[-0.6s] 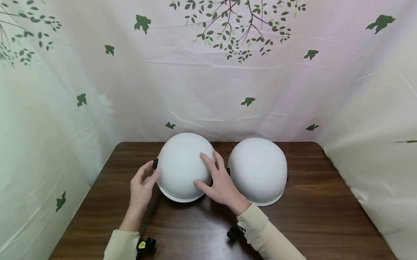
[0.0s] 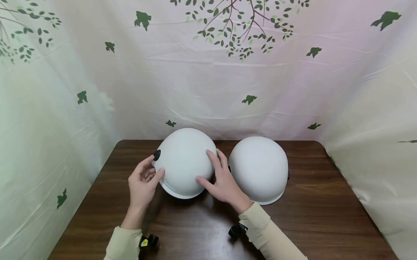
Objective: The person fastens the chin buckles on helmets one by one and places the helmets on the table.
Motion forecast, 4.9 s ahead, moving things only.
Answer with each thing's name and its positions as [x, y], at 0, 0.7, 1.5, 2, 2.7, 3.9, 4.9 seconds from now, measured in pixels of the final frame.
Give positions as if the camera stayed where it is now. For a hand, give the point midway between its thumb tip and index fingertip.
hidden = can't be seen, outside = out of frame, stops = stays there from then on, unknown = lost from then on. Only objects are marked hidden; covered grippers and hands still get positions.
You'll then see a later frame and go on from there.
white helmet with black chin strap: [186, 163] [186, 163] [189, 162] [193, 164] [193, 164] [191, 165] [195, 166]
left hand: [159, 164] [167, 164] [170, 160] [180, 163] [194, 174] [202, 182] [175, 173]
right hand: [205, 165] [210, 164] [205, 164] [207, 163] [210, 160] [219, 160] [226, 165]

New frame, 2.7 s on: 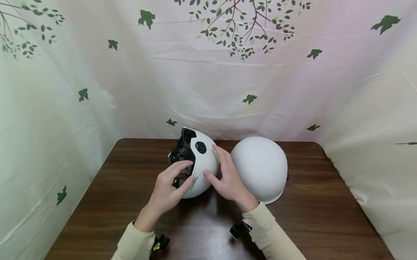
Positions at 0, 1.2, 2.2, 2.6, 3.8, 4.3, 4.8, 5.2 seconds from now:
left hand: [195, 172] [202, 181] [176, 172] [173, 171] [156, 143] [162, 141] [159, 143] [162, 144]
right hand: [211, 159] [219, 159] [226, 164] [226, 162] [194, 148] [185, 148] [180, 152] [177, 152]

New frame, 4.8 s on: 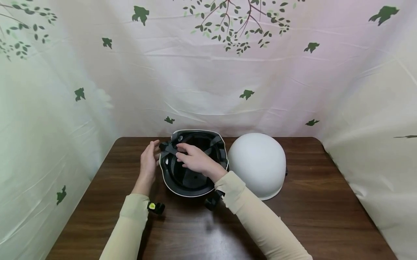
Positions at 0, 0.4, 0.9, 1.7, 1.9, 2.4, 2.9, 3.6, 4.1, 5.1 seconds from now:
left hand: [157, 141] [160, 143] [157, 142] [156, 138] [162, 138] [177, 142] [183, 146] [186, 149] [188, 150] [190, 151]
right hand: [178, 150] [174, 150] [174, 154] [180, 153] [184, 154] [187, 143] [189, 148] [192, 151] stops

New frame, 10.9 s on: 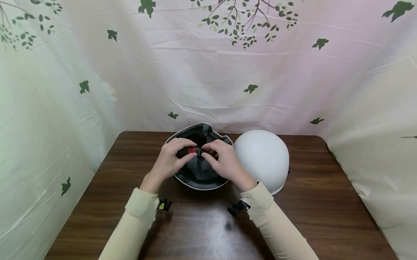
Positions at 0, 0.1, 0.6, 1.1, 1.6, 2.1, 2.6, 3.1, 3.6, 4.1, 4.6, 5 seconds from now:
left hand: [198, 151] [196, 151] [182, 156] [176, 160] [171, 164] [167, 162] [167, 161] [173, 165] [175, 166] [180, 167] [180, 170] [180, 171]
right hand: [205, 151] [209, 150] [223, 145] [226, 148] [227, 149] [225, 152] [223, 150] [224, 150] [221, 149] [222, 149] [220, 154] [218, 154]

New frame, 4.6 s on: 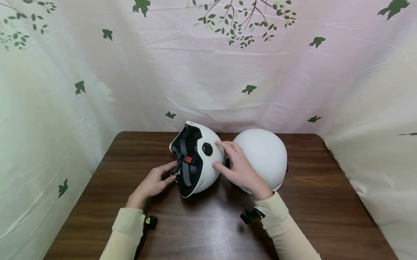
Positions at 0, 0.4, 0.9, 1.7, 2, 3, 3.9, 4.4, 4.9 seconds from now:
left hand: [178, 171] [178, 171] [176, 158] [203, 148] [203, 149] [188, 144] [176, 142] [171, 142] [167, 144]
right hand: [217, 154] [215, 155] [214, 154] [214, 153] [212, 154] [208, 154] [211, 151] stops

